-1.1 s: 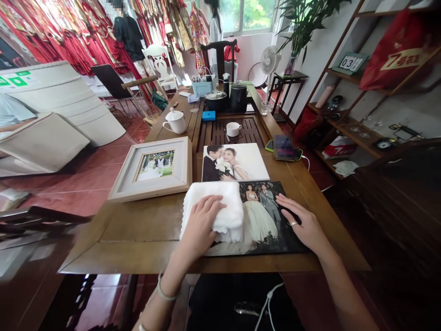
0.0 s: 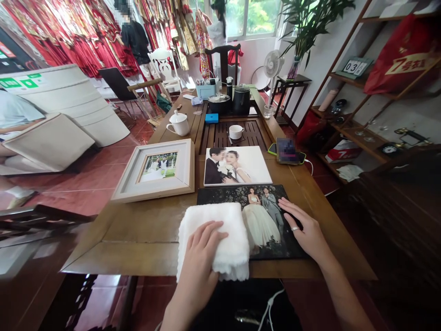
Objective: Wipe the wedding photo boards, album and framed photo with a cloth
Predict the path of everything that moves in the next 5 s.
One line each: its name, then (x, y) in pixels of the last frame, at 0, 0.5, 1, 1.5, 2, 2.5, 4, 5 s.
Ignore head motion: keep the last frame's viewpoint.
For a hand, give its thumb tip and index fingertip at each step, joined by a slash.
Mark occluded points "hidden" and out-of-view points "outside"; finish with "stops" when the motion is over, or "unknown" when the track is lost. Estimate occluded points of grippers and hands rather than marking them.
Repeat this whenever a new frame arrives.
folded white cloth: (214, 240) (218, 195) (249, 227) (247, 214) (259, 206) (257, 242) (214, 221) (227, 200)
left hand: (207, 270)/(227, 240) (215, 210)/(229, 195) (246, 253)/(263, 230) (246, 238)/(258, 216) (261, 224)/(273, 209) (255, 270)/(273, 248) (203, 252)/(231, 215) (222, 219)/(241, 194)

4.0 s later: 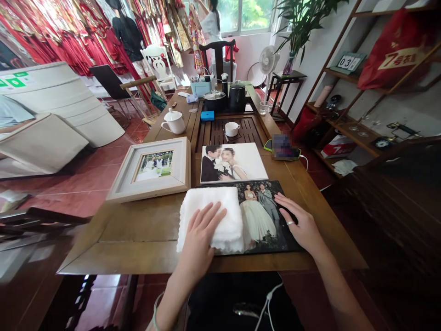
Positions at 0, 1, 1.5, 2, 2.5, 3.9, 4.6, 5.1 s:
folded white cloth: (211, 219) (224, 197) (244, 237) (249, 200) (258, 218) (214, 237) (210, 197) (224, 235)
left hand: (200, 249)/(228, 212) (219, 217)/(237, 191) (238, 270)/(260, 229) (256, 219)/(262, 195) (261, 239)/(273, 213) (208, 273)/(229, 226) (204, 215)/(223, 190) (215, 266)/(241, 226)

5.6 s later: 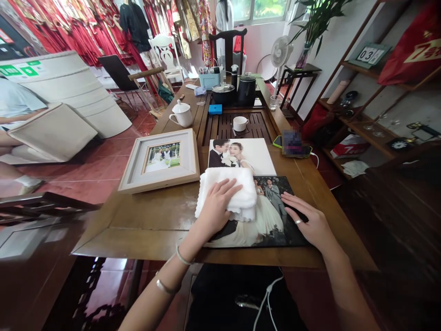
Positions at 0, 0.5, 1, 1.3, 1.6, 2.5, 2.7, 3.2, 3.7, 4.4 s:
folded white cloth: (227, 192) (225, 202) (227, 190) (226, 189) (223, 227) (236, 190) (246, 215) (257, 205) (271, 211) (272, 205)
left hand: (220, 210)/(241, 187) (217, 227)/(242, 198) (222, 208)/(241, 185) (220, 209)/(241, 185) (212, 261)/(241, 221) (233, 210)/(251, 186) (243, 242)/(264, 210) (261, 226)/(272, 196) (275, 233)/(286, 205) (280, 226)/(288, 199)
right hand: (287, 209)/(279, 200) (290, 211)/(282, 202) (290, 211)/(282, 202) (290, 209)/(281, 200) (290, 209)/(281, 200) (289, 207)/(281, 198) (289, 207)/(281, 199) (291, 208)/(281, 199) (291, 213)/(282, 200) (293, 211)/(290, 193)

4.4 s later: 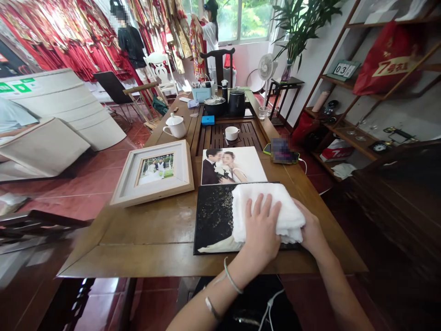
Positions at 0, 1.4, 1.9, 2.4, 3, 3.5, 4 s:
folded white cloth: (266, 211) (219, 199) (218, 208) (229, 241) (227, 197) (227, 244) (226, 200)
left hand: (275, 232)/(281, 204) (215, 217)/(233, 191) (212, 229)/(233, 199) (222, 278)/(248, 232) (224, 216)/(241, 191) (219, 281)/(245, 235) (224, 219)/(241, 193)

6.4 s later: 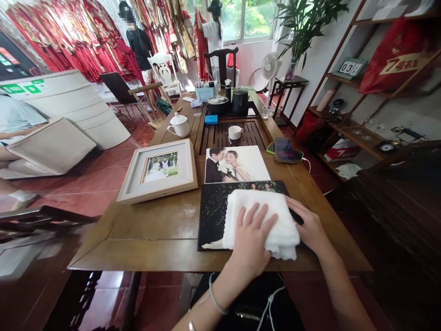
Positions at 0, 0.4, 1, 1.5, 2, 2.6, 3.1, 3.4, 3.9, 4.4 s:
folded white cloth: (260, 221) (262, 203) (258, 235) (219, 221) (233, 196) (266, 225) (266, 210) (267, 200) (270, 216) (245, 244)
left hand: (261, 249)/(276, 217) (270, 221)/(277, 197) (252, 273)/(277, 233) (215, 250)/(234, 212) (235, 212)/(246, 189) (270, 255)/(281, 222) (275, 231)/(278, 203) (277, 217)/(279, 193) (276, 238)/(283, 209) (239, 279)/(264, 240)
right hand: (286, 214)/(278, 202) (286, 217)/(279, 201) (285, 213)/(277, 202) (283, 212)/(277, 202) (283, 213)/(277, 202) (287, 217)/(279, 202) (288, 219)/(280, 203) (294, 221)/(283, 210) (289, 219)/(281, 204) (286, 211)/(278, 202)

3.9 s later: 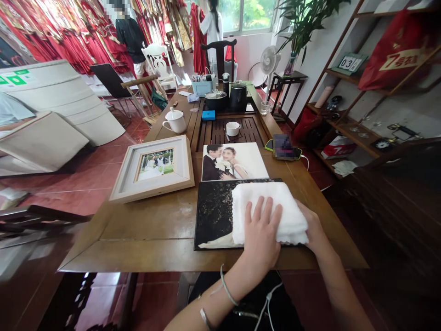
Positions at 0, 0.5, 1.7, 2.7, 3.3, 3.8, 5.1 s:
folded white cloth: (268, 213) (243, 242) (251, 230) (265, 204) (260, 200) (263, 191) (225, 211)
left hand: (273, 235)/(281, 206) (237, 276)/(262, 238) (246, 264)/(269, 227) (270, 224)/(277, 199) (263, 209)/(279, 201) (269, 200)/(279, 193) (221, 235)/(239, 206)

